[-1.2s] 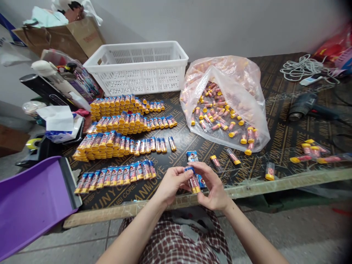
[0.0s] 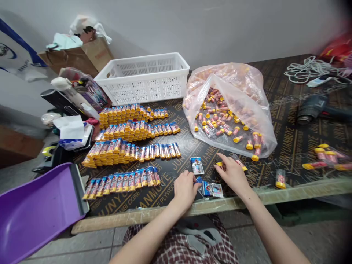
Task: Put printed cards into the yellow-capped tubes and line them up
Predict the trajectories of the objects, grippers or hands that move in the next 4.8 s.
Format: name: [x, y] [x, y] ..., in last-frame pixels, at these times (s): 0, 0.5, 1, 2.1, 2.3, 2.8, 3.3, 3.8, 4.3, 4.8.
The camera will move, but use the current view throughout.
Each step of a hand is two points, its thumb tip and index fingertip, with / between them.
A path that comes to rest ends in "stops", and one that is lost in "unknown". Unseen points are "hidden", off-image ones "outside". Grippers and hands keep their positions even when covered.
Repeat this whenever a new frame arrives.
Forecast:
clear yellow-capped tube: [222, 166] [224, 173] [219, 170] [191, 177] [193, 184] [197, 190] [198, 189] [184, 153] [184, 151] [184, 150]
clear yellow-capped tube: [240, 164] [240, 164] [240, 164] [240, 164] [240, 164] [240, 164] [240, 164] [240, 164] [238, 162] [227, 167]
blue printed card: [199, 182] [199, 184] [199, 181] [181, 165] [189, 171] [195, 183] [196, 184] [183, 150] stops
left hand: [200, 186]/[195, 183] [199, 185]/[196, 187] [195, 179]/[193, 181] [184, 164]/[182, 161] [195, 175]/[192, 169] [202, 181]/[200, 185] [202, 179]/[199, 184] [190, 150]/[186, 153] [191, 154]/[186, 152] [196, 182]/[195, 184]
right hand: [217, 164]/[216, 154] [222, 169]/[222, 159] [223, 173]/[222, 170] [204, 191]/[195, 182] [201, 191]/[200, 172] [202, 202]/[197, 173] [204, 201]/[199, 170] [206, 182]/[217, 155] [232, 163]/[235, 154] [226, 168]/[224, 159]

